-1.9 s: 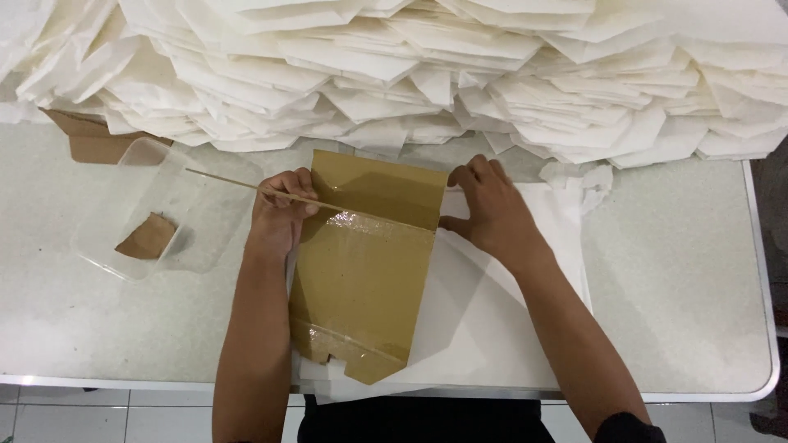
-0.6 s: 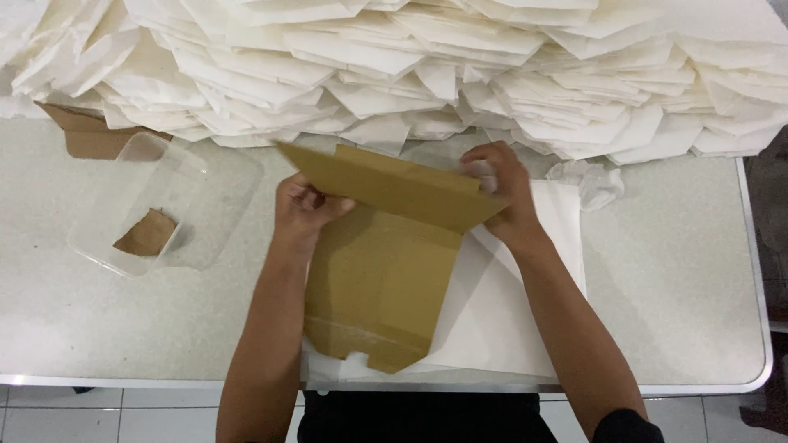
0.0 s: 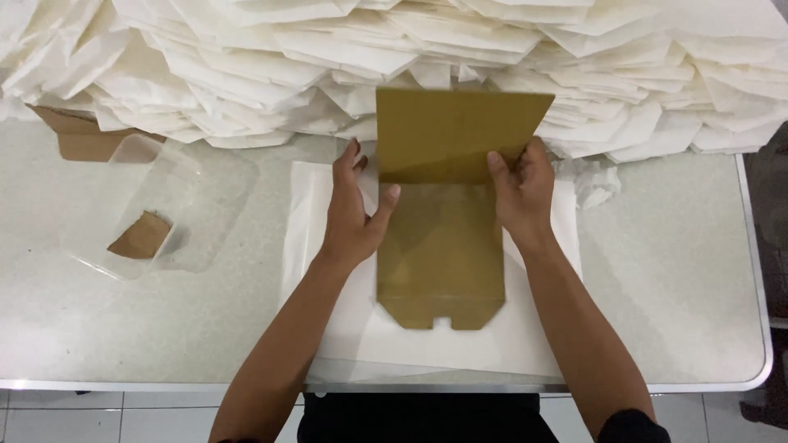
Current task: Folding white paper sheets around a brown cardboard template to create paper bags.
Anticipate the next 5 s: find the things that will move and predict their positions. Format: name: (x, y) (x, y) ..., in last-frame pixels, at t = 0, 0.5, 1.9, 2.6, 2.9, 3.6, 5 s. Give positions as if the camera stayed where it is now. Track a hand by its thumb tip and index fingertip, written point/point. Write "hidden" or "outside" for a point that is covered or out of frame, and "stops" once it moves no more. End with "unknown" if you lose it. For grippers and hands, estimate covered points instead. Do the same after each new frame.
white paper sheet: (437, 345) (437, 345) (437, 345) (437, 345) (437, 345) (437, 345) (509, 284)
left hand: (391, 189)/(356, 145) (396, 189)/(377, 159) (386, 176)/(375, 170) (374, 170)/(374, 165) (369, 167)/(373, 161) (376, 169)/(375, 159) (380, 169)/(371, 167)
right hand: (495, 152)/(502, 147) (486, 148)/(493, 139) (489, 167)/(500, 156) (490, 166)/(499, 161) (487, 166)/(496, 163) (488, 169)/(496, 170) (542, 202)/(579, 179)

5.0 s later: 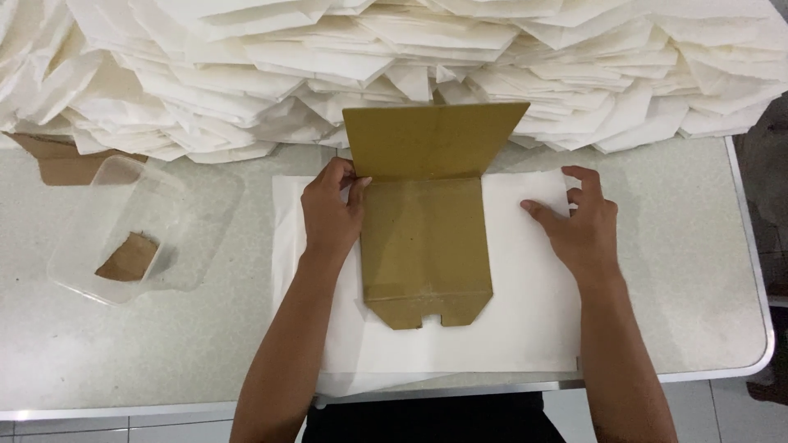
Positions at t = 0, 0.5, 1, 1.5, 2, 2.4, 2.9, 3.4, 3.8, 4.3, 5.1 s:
brown cardboard template: (426, 209) (417, 200) (405, 182) (405, 184) (409, 174) (414, 166) (423, 167) (421, 164) (421, 163) (423, 161) (431, 149)
white paper sheet: (505, 283) (471, 282) (440, 286) (431, 288) (431, 279) (432, 280) (440, 280) (441, 280) (438, 280) (436, 277) (433, 283)
left hand: (365, 176)/(356, 175) (363, 177)/(358, 180) (365, 177)/(358, 181) (368, 178)/(356, 182) (369, 191)/(356, 171) (362, 207)/(353, 152) (372, 207)/(360, 148) (376, 205)/(359, 151) (342, 222)/(314, 191) (326, 236)/(280, 205) (396, 230)/(388, 236)
right hand: (532, 200)/(568, 174) (463, 236)/(459, 211) (429, 249)/(435, 211) (410, 242)/(419, 202) (439, 209)/(466, 173) (436, 209)/(461, 157) (445, 206)/(468, 161) (442, 201)/(466, 158) (445, 200)/(469, 163) stops

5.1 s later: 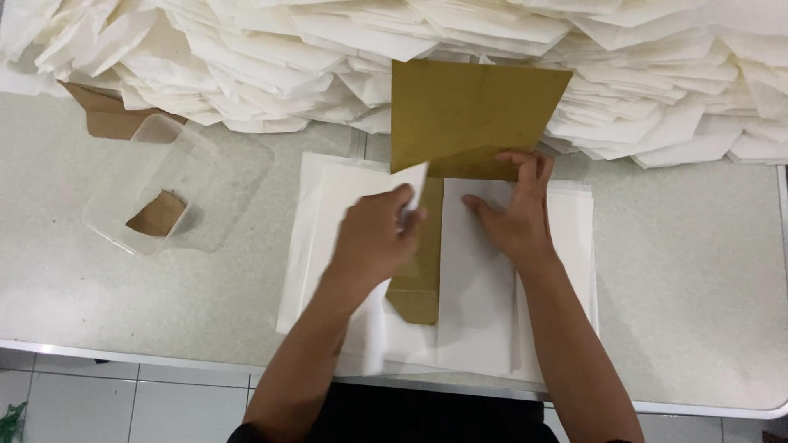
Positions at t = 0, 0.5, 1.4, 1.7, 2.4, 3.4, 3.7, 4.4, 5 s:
brown cardboard template: (461, 141) (469, 124) stops
left hand: (416, 218)/(406, 223) (443, 209)/(439, 216) (478, 259)/(457, 212) (476, 262)/(461, 216) (388, 208)/(383, 211) (389, 187)/(379, 195) (383, 238)/(374, 243) (391, 191)/(383, 193) (386, 228)/(379, 235)

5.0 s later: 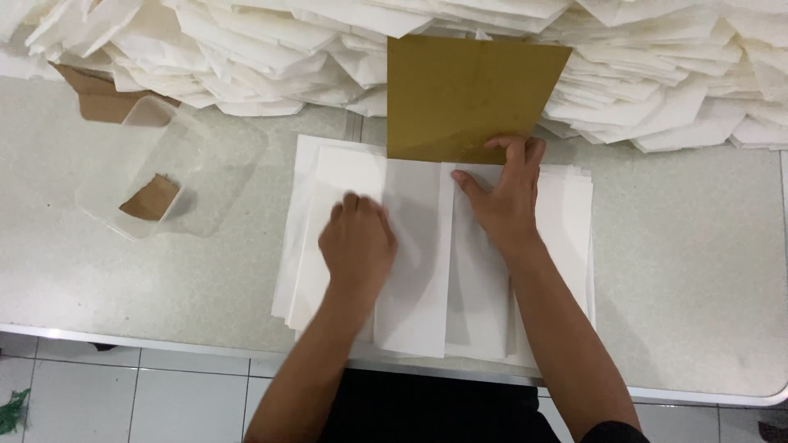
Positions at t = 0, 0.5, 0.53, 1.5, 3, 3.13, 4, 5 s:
brown cardboard template: (467, 103) (466, 104) (466, 104) (465, 105) (465, 105) (465, 105) (454, 195) (450, 204)
white paper sheet: (445, 261) (446, 259) (446, 259) (445, 259) (443, 265) (445, 263) (459, 299) (440, 319)
left hand: (379, 213)/(373, 220) (434, 197)/(438, 190) (436, 197)/(441, 191) (435, 200)/(452, 186) (438, 198)/(451, 188) (438, 198)/(449, 192) (453, 275)/(458, 256) (417, 279)/(416, 261)
right hand: (457, 173)/(490, 151) (458, 172)/(488, 152) (459, 171)/(488, 152) (515, 169)/(519, 173) (479, 251)/(482, 237) (478, 215)/(501, 182) (513, 227)/(516, 207) (490, 218)/(518, 191)

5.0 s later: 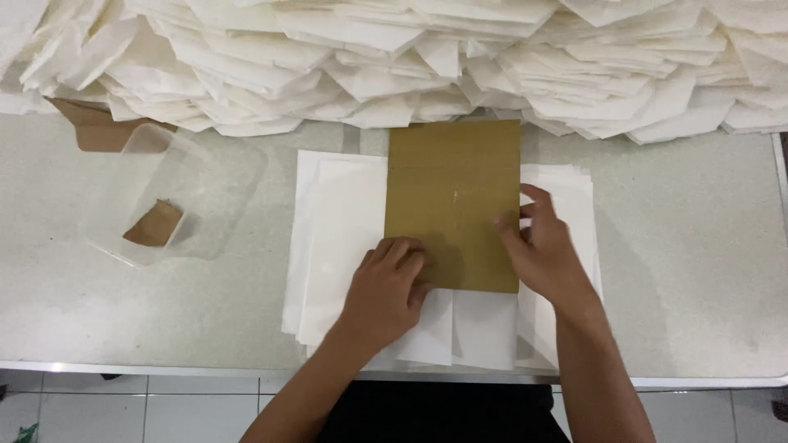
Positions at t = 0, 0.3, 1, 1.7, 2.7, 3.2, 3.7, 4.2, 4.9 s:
brown cardboard template: (453, 207) (459, 205) (475, 288) (451, 294) (449, 287) stops
white paper sheet: (453, 322) (486, 342) (538, 147) (439, 169) (449, 170) stops
left hand: (427, 284)/(424, 267) (390, 257)/(336, 213) (379, 269)/(405, 276) (379, 221)/(374, 196) (418, 199)/(402, 177) (415, 196)/(401, 183) (426, 195)/(421, 186) (439, 194)/(444, 188) (444, 202)/(448, 204)
right hand: (495, 218)/(520, 190) (529, 226)/(533, 186) (387, 295)/(419, 274) (362, 300)/(377, 270) (479, 188)/(496, 179) (482, 186)/(494, 183) (470, 193)/(473, 179) (464, 202)/(470, 182) (456, 204)/(458, 193)

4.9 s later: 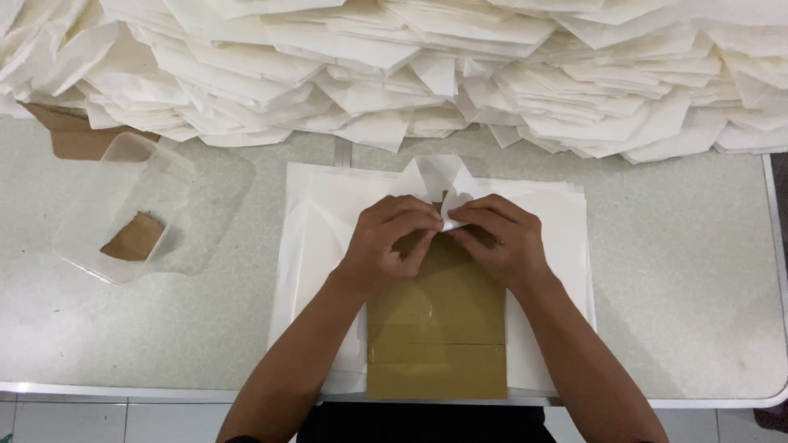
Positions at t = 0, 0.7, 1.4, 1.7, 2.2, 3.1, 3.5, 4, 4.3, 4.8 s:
brown cardboard template: (437, 310) (437, 310) (437, 311) (438, 313) (438, 315) (433, 327) (432, 299) stops
white paper sheet: (440, 193) (440, 199) (439, 195) (440, 200) (439, 215) (439, 230) (435, 206) stops
left hand: (437, 225)/(442, 228) (426, 249)/(436, 228) (421, 217)/(426, 214) (434, 232)/(432, 229) (445, 282)/(429, 246) (426, 251)/(444, 235) (424, 226)/(441, 207) (425, 232)/(442, 212) stops
right hand: (450, 225)/(452, 214) (448, 239)/(444, 213) (452, 223)/(451, 202) (448, 228)/(445, 217) (453, 246)/(445, 239) (438, 306)/(441, 298) (448, 239)/(453, 228) (446, 156)/(440, 140) (444, 153)/(440, 144) (484, 204)/(481, 201)

